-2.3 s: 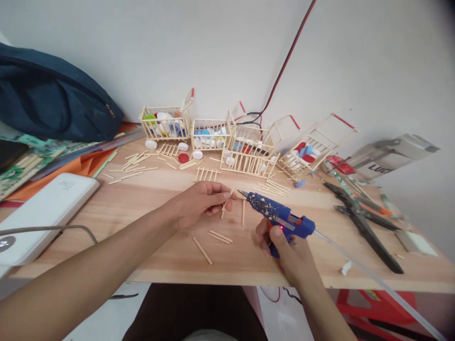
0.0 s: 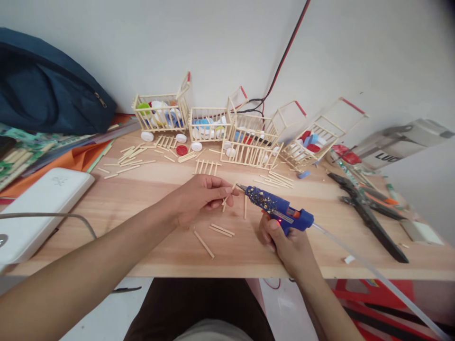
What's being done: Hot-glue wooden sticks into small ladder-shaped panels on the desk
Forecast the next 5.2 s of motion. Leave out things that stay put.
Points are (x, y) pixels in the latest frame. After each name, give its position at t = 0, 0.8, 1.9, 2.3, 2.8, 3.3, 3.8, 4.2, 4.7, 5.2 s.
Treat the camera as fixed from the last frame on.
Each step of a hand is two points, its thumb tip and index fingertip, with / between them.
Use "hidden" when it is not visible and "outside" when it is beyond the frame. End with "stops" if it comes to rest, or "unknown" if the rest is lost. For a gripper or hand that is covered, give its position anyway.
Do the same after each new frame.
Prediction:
blue hot glue gun: (277, 207) (276, 208) (276, 209) (276, 209) (277, 209) (313, 204) (318, 204) (306, 207) (309, 200) (311, 201)
short wooden stick: (229, 194) (228, 194) (227, 195) (228, 194) (228, 193) (231, 195) (239, 189) (239, 189) (241, 191) (244, 192)
left hand: (239, 190)/(239, 197) (240, 190)/(234, 203) (238, 190)/(234, 202) (238, 191)/(234, 202) (238, 191)/(233, 202) (238, 196)/(231, 195) (237, 191)/(235, 194) (229, 185)/(228, 188) (236, 187)/(235, 192) (243, 189)/(241, 193)
right hand: (268, 217)/(273, 240) (266, 218)/(272, 239) (266, 218)/(273, 239) (265, 218)/(272, 239) (265, 218)/(272, 240) (303, 215)/(299, 239) (317, 213)/(302, 227) (303, 216)/(294, 236) (308, 207)/(297, 225) (310, 207)/(298, 226)

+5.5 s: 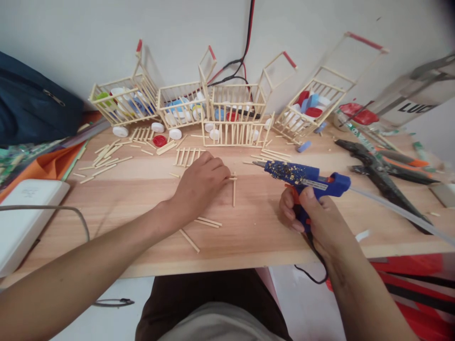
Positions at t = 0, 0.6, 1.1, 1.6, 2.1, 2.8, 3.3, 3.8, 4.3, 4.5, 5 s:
blue hot glue gun: (304, 178) (304, 179) (304, 179) (304, 180) (303, 179) (304, 180) (303, 181) (299, 180) (286, 177) (271, 178) (260, 173)
left hand: (229, 177)/(226, 181) (228, 177)/(224, 184) (229, 178)/(224, 184) (228, 179)/(224, 184) (229, 178)/(225, 185) (227, 177)/(228, 177) (227, 181)/(232, 180) (205, 194)/(205, 201) (202, 180)/(204, 186) (210, 181)/(210, 186) (212, 182)/(213, 186)
right hand: (302, 187)/(291, 209) (302, 187)/(292, 212) (303, 189)/(291, 211) (302, 189)/(291, 211) (301, 189)/(290, 210) (302, 190)/(290, 211) (302, 190)/(290, 212) (296, 192)/(287, 212) (281, 189)/(278, 209) (268, 189)/(268, 208) (259, 184)/(265, 206)

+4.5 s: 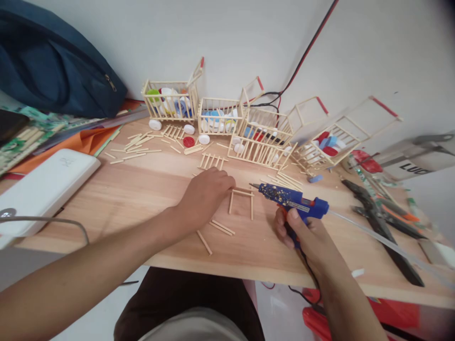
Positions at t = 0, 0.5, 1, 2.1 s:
blue hot glue gun: (292, 200) (282, 194) (279, 197) (275, 201)
right hand: (289, 210)/(283, 227) (280, 203)/(279, 224) (277, 206)/(280, 228) (270, 213)/(278, 232)

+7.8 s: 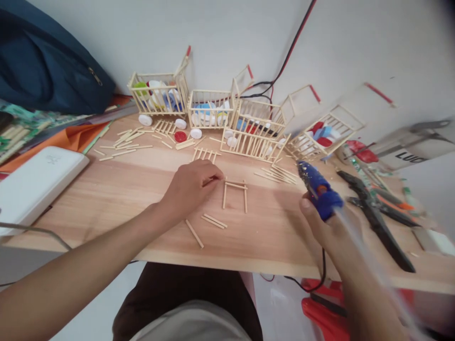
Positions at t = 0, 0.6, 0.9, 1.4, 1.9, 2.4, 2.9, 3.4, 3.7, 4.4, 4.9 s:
blue hot glue gun: (318, 189) (336, 201) stops
white charging cable: (39, 229) (39, 229) (39, 229) (39, 229) (39, 229) (39, 229) (39, 229) (39, 229) (24, 294) hidden outside
left hand: (217, 181)/(223, 183) (217, 185)/(222, 187) (221, 199)/(226, 200) (220, 199)/(223, 200) (220, 198)/(224, 201) (221, 199)/(223, 201) (222, 197)/(222, 201) (220, 191)/(221, 193) (215, 191)/(217, 194) unknown
right hand: (298, 200)/(304, 202) (337, 214)/(339, 203) (299, 188)/(295, 183) (238, 187)/(239, 187) (239, 188)/(240, 189) (239, 187)/(240, 190) (251, 184)/(253, 182) (211, 236)/(213, 217) (171, 286)/(168, 286) outside (179, 293)/(162, 271)

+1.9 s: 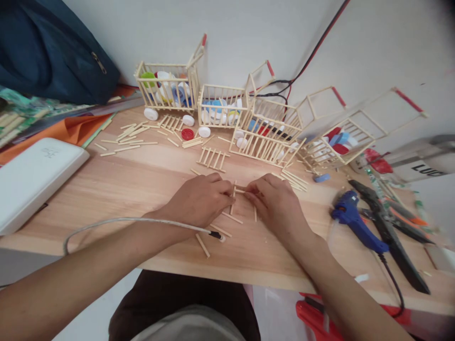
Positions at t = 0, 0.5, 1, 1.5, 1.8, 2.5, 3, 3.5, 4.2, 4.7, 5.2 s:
white charging cable: (121, 219) (121, 219) (121, 219) (121, 219) (116, 238) outside (13, 303) outside (60, 325) outside outside
right hand: (248, 193)/(249, 193) (248, 192)/(249, 195) (263, 190)/(264, 189) (221, 249)/(224, 228) (176, 306)/(172, 304) outside (194, 337)/(168, 291) (239, 263)/(232, 244) (259, 193)/(249, 173) (158, 179)/(166, 166) (168, 186)/(167, 183)

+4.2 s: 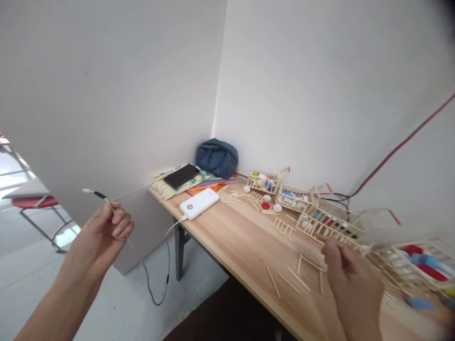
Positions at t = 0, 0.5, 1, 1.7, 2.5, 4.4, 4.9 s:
white charging cable: (151, 296) (92, 294) (110, 308) (105, 327) outside hidden outside
left hand: (113, 204)/(116, 208) outside (7, 198)/(4, 198) outside unknown
right hand: (328, 243)/(320, 237) (262, 220)/(261, 216) (259, 228)/(254, 227) (258, 227)/(255, 226) (258, 227)/(255, 228) stops

